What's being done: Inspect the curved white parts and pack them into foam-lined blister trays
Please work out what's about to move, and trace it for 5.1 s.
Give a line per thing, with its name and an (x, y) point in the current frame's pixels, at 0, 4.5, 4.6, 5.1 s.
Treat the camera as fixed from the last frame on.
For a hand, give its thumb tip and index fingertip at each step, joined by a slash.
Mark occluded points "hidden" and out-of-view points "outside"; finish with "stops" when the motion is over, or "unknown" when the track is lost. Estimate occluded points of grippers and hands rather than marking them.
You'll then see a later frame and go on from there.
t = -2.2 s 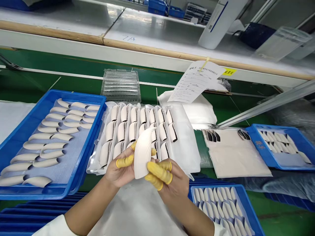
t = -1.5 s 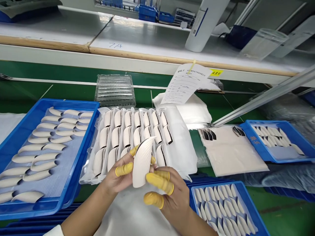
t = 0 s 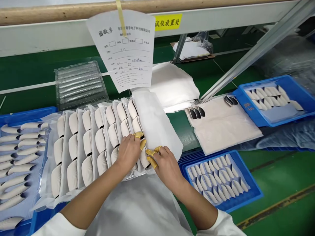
curved white shell pair with black interior: (144, 156) (146, 147) stops
curved white shell pair with black interior: hidden (47, 136) (35, 166) (48, 193)
left hand: (141, 140)/(140, 142) (20, 141)/(33, 136) (14, 164)/(32, 158) (20, 181)/(41, 162)

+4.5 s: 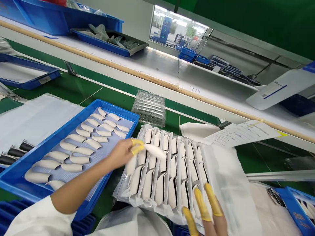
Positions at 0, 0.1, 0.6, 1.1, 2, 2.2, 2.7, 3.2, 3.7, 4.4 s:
curved white shell pair with black interior: (154, 151) (169, 182) (175, 214) (184, 224) (187, 223) (196, 220) (197, 220) (197, 217) outside (207, 218)
left hand: (138, 144)/(141, 143) (153, 169)/(157, 169) (168, 191)/(171, 181) (178, 198)/(180, 187) (185, 199)/(184, 190) (192, 193)/(190, 189) (201, 190)/(189, 188) (195, 183)/(187, 181) (205, 202)/(193, 192) (206, 227)/(188, 178)

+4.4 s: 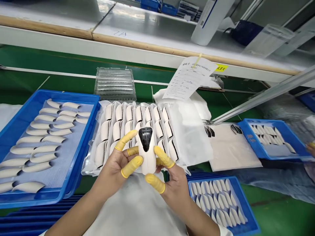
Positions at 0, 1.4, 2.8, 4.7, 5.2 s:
curved white shell pair with black interior: (147, 151) (169, 151) (174, 117) (173, 111) (173, 111)
curved white shell pair with black interior: (29, 187) hidden hidden (37, 173) (36, 175)
left hand: (141, 156)/(135, 128) (160, 163)/(148, 135) (176, 109)/(171, 109) (26, 158)/(21, 160) (28, 155)/(26, 156)
right hand: (146, 175)/(152, 147) (160, 172)/(161, 156) (187, 154)/(183, 145) unknown

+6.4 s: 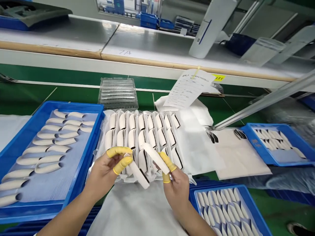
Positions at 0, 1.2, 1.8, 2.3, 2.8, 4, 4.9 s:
curved white shell pair with black interior: (145, 167) (147, 163) (148, 167) (150, 175) (148, 171) (148, 170) (177, 170)
left hand: (129, 156)/(129, 152) (150, 143)/(146, 143) (153, 144)/(145, 151) (141, 144)/(140, 142) (135, 145)/(142, 135) (137, 170)/(150, 161) (165, 166)/(162, 143)
right hand: (162, 166)/(154, 156) (149, 191)/(151, 160) (146, 187)/(149, 155) (167, 187)/(144, 186) (160, 181)/(142, 175) (150, 192)/(149, 181) (185, 191)/(175, 175)

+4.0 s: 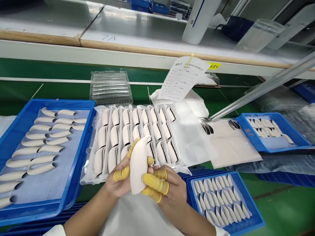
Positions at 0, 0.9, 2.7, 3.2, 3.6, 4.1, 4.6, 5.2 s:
curved white shell pair with black interior: (139, 165) (171, 162) (175, 127) stops
curved white shell pair with black interior: (41, 169) (41, 169) (41, 169) (36, 159) (35, 167) (19, 164) (131, 162) (150, 164)
left hand: (129, 166)/(143, 156) (159, 160)/(156, 136) (149, 124)/(151, 119) (35, 157)/(30, 159) (39, 158)/(35, 161) (33, 149)/(35, 151) (128, 150)/(130, 142) (148, 146)/(148, 141)
right hand: (143, 186)/(141, 176) (178, 183)/(170, 168) (183, 137)/(181, 135) unknown

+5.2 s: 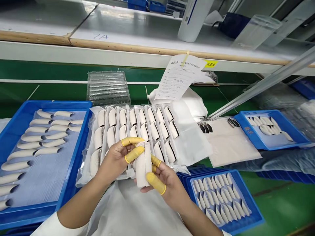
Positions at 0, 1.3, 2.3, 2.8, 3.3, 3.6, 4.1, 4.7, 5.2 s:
curved white shell pair with black interior: (144, 165) (140, 164) (136, 163) (144, 156) (146, 157) (148, 158) (149, 169) (179, 165) (190, 151)
left hand: (143, 147)/(143, 142) (146, 139)/(141, 143) (122, 133)/(128, 134) (136, 150)/(133, 127) (145, 158)/(142, 134) (141, 157)/(149, 146) (140, 170)/(159, 164) (166, 149)/(163, 140) (178, 137)/(175, 140)
right hand: (145, 177)/(140, 155) (136, 189)/(142, 150) (148, 175)/(131, 173) (150, 174)/(149, 149) (145, 177)/(150, 153) (152, 175)/(152, 160) (155, 194)/(157, 184) (192, 177)/(174, 167) (202, 162)/(190, 163)

